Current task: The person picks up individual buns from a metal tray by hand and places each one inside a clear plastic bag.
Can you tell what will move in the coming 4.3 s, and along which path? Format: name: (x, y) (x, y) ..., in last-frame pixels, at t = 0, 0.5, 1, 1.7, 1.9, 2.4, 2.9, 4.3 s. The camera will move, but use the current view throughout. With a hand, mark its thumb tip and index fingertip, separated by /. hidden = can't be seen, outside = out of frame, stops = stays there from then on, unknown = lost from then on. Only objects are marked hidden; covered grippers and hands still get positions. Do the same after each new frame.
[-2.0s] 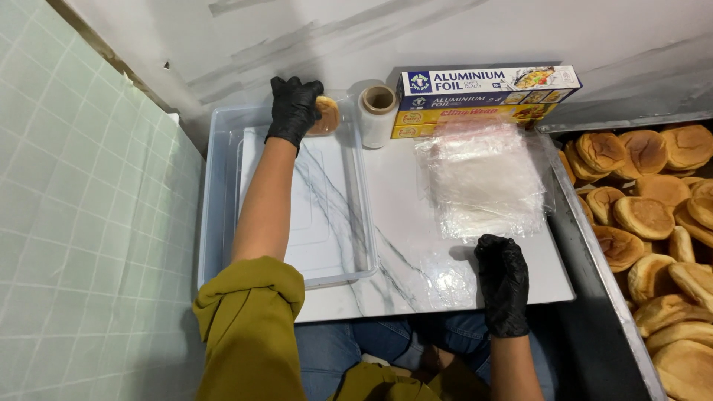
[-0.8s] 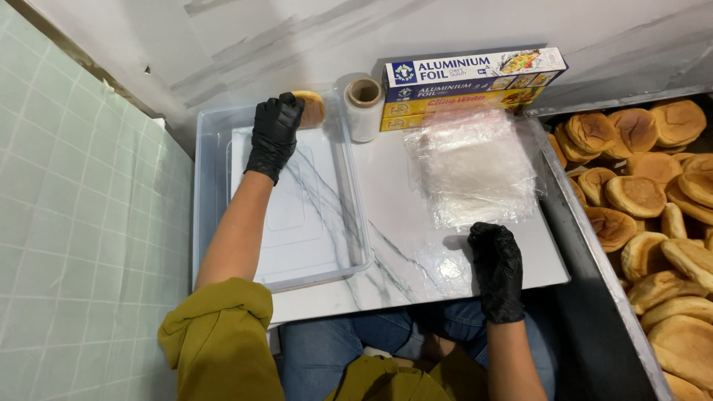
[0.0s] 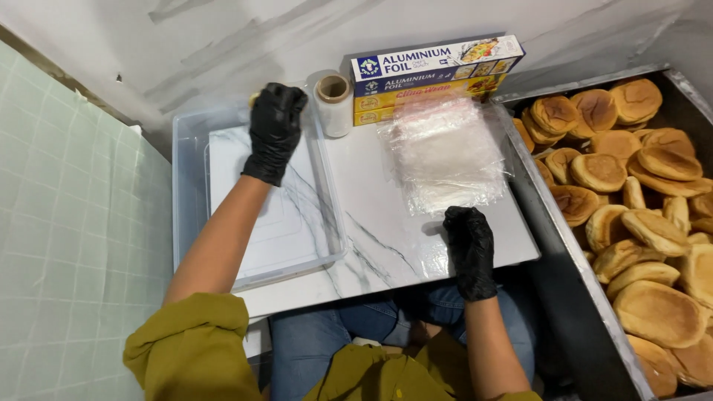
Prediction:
clear plastic bag: hidden hidden (448, 169) (453, 213) (450, 219) (437, 245) (440, 254) (440, 263)
left hand: (309, 100)/(304, 99) (453, 168)/(448, 144) (422, 164)/(416, 147) (445, 251)/(456, 228) (439, 237)/(424, 195) (423, 225)/(414, 208) (425, 225)/(421, 224) (420, 229)/(417, 212)
right hand: (464, 219)/(462, 210) (480, 220)/(477, 212) (480, 219)/(474, 214) (494, 217)/(488, 214) (481, 218)/(484, 217) (460, 221)/(469, 225) (473, 219)/(479, 224) (462, 263)/(470, 219)

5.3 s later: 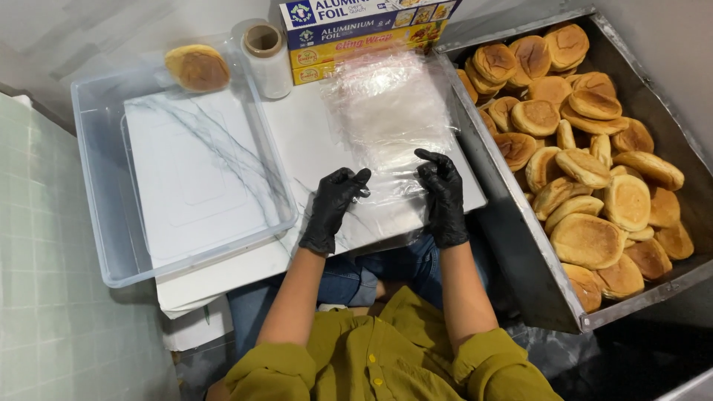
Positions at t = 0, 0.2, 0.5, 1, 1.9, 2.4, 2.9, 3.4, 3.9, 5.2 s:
golden bun with cracked top: (583, 168) (583, 168) (583, 168) (583, 168) (583, 168) (583, 168) (587, 163) (620, 153) (601, 158) (425, 143)
clear plastic bag: (392, 202) (394, 202) (399, 200) (411, 195) (412, 193) (414, 196) (414, 194) (415, 193) (414, 192) (403, 215)
left hand: (371, 172)/(365, 182) (375, 174)/(369, 178) (381, 173)/(376, 174) (397, 146)/(388, 149) (386, 164)/(388, 160) (393, 162)/(389, 159) (391, 163)/(389, 158) (393, 157)/(390, 159) (387, 162)/(388, 157) (385, 176)/(386, 165)
right hand: (421, 170)/(424, 153) (426, 171)/(428, 152) (432, 168)/(431, 149) (446, 155)/(445, 135) (446, 151)/(451, 135) (579, 156)/(548, 173) (575, 169)/(598, 145) (667, 150)/(665, 151) (603, 155)/(634, 123) (451, 133)/(449, 126)

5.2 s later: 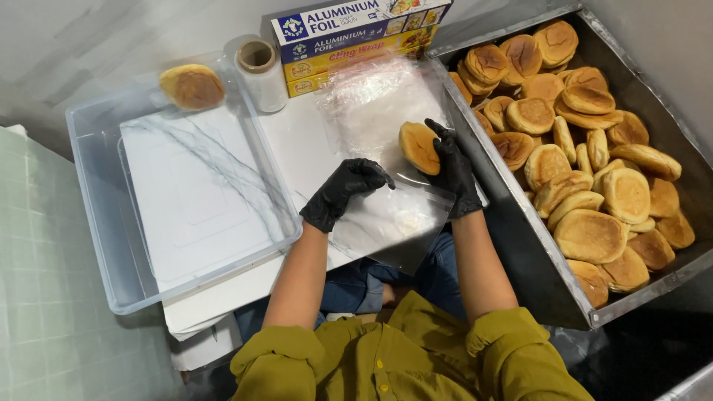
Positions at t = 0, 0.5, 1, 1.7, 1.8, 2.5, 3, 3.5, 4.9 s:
golden bun with cracked top: (421, 148) (403, 139) (397, 163) (391, 188) (391, 195) (388, 192) (391, 187) (390, 183) (376, 199)
clear plastic bag: (403, 223) (393, 207) (388, 206) (382, 210) (382, 210) (382, 211) (381, 207) (386, 200) (378, 195)
left hand: (384, 184)/(384, 173) (375, 173)/(376, 160) (371, 169)/(369, 162) (376, 167)/(371, 165) (376, 167)/(371, 164) (376, 169)/(375, 161) (378, 170)/(373, 159) (384, 175)/(376, 158) (365, 160)/(374, 154)
right hand: (447, 138)/(445, 131) (433, 155)/(436, 133) (404, 176)/(413, 145) (405, 173)/(403, 157) (399, 177)/(399, 162) (400, 172)/(400, 161) (406, 167)/(405, 156) (409, 161)/(404, 155) (397, 173)/(401, 171)

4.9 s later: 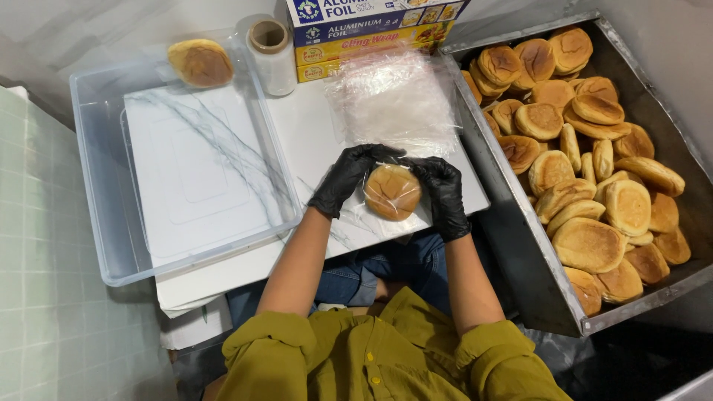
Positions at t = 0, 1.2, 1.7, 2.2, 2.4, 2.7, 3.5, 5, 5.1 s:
golden bun with cracked top: (392, 192) (383, 188) (398, 169) (410, 172) (413, 169) (409, 167) (401, 150) (405, 159) (406, 158)
clear plastic bag: (392, 188) (385, 182) (399, 164) (409, 163) (413, 156) (409, 154) (403, 138) (408, 147) (408, 148)
left hand: (382, 152)/(392, 146) (371, 139)/(382, 139) (377, 133)/(388, 126) (379, 145)/(390, 115) (411, 180)/(408, 144) (401, 169)/(398, 155) (389, 146)/(380, 135) (373, 140)/(370, 139) (372, 141)/(372, 141)
right hand: (412, 168)/(416, 166) (411, 173)/(430, 136) (431, 155)/(453, 136) (456, 142)/(463, 142) (460, 136)/(465, 137) (466, 124)/(474, 127) (430, 165)/(430, 145) (412, 164)/(419, 154) (412, 164)/(420, 153)

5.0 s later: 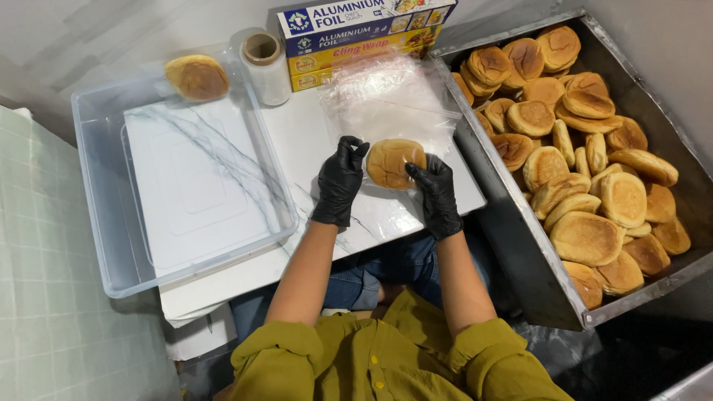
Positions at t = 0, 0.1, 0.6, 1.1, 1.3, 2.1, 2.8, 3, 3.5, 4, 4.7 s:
left hand: (363, 146)/(360, 146) (363, 148)/(362, 148) (368, 145)/(365, 138) (388, 168)/(385, 150) (388, 168)/(385, 151) (368, 149)/(390, 145) (361, 145)/(358, 140) (364, 144)/(359, 148) (368, 147)/(363, 154) (382, 157)/(369, 130) (373, 143)/(371, 141)
right hand: (402, 169)/(409, 158) (403, 169)/(410, 157) (401, 176)/(406, 163) (428, 155)/(427, 157) (436, 154)/(433, 161) (431, 150)/(428, 157) (429, 151)/(427, 153) (431, 151)/(431, 153) (433, 148)/(431, 152) (434, 148)/(427, 151) (429, 152)/(427, 151)

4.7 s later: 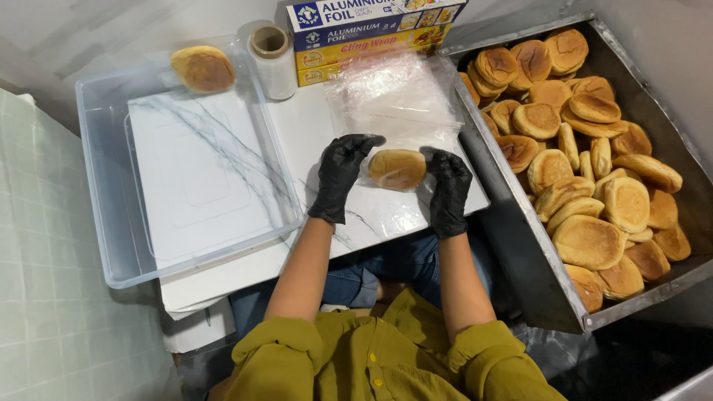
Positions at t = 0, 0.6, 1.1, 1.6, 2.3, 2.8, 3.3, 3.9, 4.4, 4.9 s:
golden bun with cracked top: (397, 169) (412, 156) (410, 176) (409, 183) (409, 187) (409, 186) (411, 188) (411, 184) (408, 183) (402, 192)
clear plastic bag: (400, 157) (413, 150) (412, 183) (409, 189) (411, 190) (409, 189) (411, 191) (413, 186) (409, 185) (403, 193)
left hand: (381, 142)/(379, 140) (375, 147)/(377, 143) (395, 180)/(394, 174) (386, 192)/(386, 193) (383, 191)/(385, 190) (381, 185)/(379, 184) (376, 189)/(372, 183) (410, 202)/(420, 174) (398, 196)/(392, 179) (396, 198)/(387, 190)
right hand: (438, 152)/(435, 151) (444, 156)/(443, 154) (447, 184)/(448, 184) (447, 193)/(451, 195) (451, 188)/(451, 192) (449, 188)/(450, 189) (447, 186)/(471, 167) (450, 180)/(470, 161) (454, 169)/(462, 157) (416, 187)/(418, 169)

